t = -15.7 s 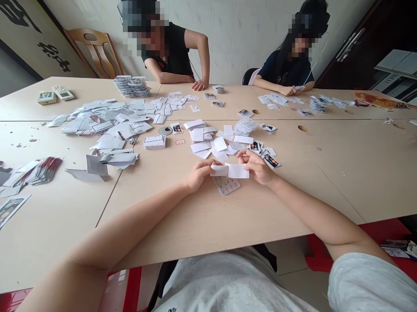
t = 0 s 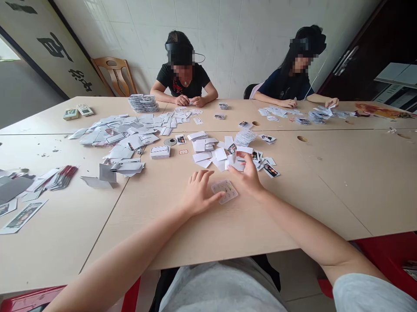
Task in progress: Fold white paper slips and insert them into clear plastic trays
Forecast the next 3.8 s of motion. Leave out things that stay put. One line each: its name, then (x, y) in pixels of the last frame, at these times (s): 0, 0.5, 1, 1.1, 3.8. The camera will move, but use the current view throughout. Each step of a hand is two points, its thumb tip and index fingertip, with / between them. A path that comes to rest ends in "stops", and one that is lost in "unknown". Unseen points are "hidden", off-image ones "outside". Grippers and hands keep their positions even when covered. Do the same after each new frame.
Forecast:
folded white paper slip with black printed face: (234, 158) (237, 166) (224, 182) (223, 182) (232, 174)
left hand: (224, 193)/(217, 173) (224, 202)/(223, 181) (218, 183)/(214, 188) (217, 183)/(215, 188) unknown
right hand: (229, 167)/(235, 153) (243, 167)/(236, 168) (229, 186)/(224, 187) (229, 185)/(225, 188) (234, 176)/(235, 181)

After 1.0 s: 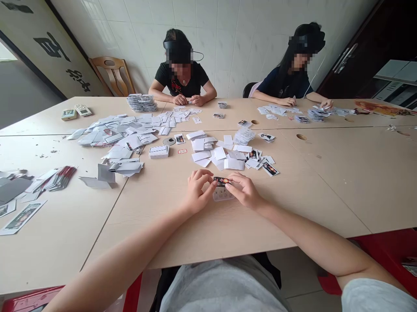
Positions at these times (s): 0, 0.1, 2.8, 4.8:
folded white paper slip with black printed face: (222, 181) (221, 181) (230, 173) (230, 173)
right hand: (227, 185)/(222, 186) (227, 184)/(223, 187) (233, 175)/(233, 180) (232, 175)/(233, 179)

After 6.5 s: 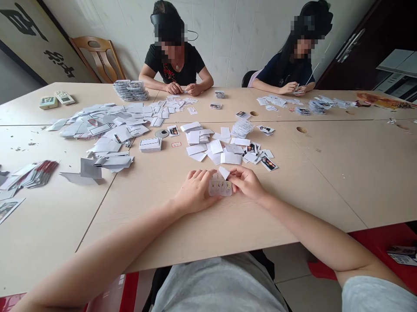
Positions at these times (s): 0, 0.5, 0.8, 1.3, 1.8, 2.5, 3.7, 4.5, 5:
folded white paper slip with black printed face: (225, 172) (220, 174) (221, 177) (219, 179) (219, 176) (220, 173) (222, 174) stops
left hand: (221, 196)/(218, 174) (219, 177)/(208, 184) (212, 182)/(210, 186) (212, 182)/(211, 187) (213, 178)/(210, 185) stops

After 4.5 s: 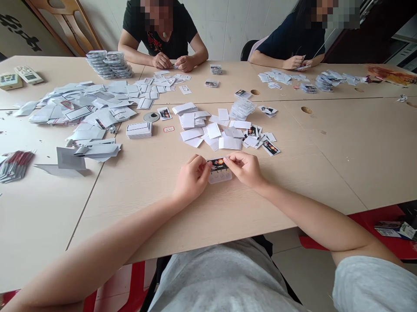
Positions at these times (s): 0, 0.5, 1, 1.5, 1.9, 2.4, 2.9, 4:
right hand: (226, 161)/(230, 169) (226, 160)/(232, 169) (227, 161)/(232, 170) (226, 161)/(233, 170) (226, 161)/(233, 170) (226, 161)/(233, 170) (226, 160)/(234, 170) (226, 160)/(243, 171)

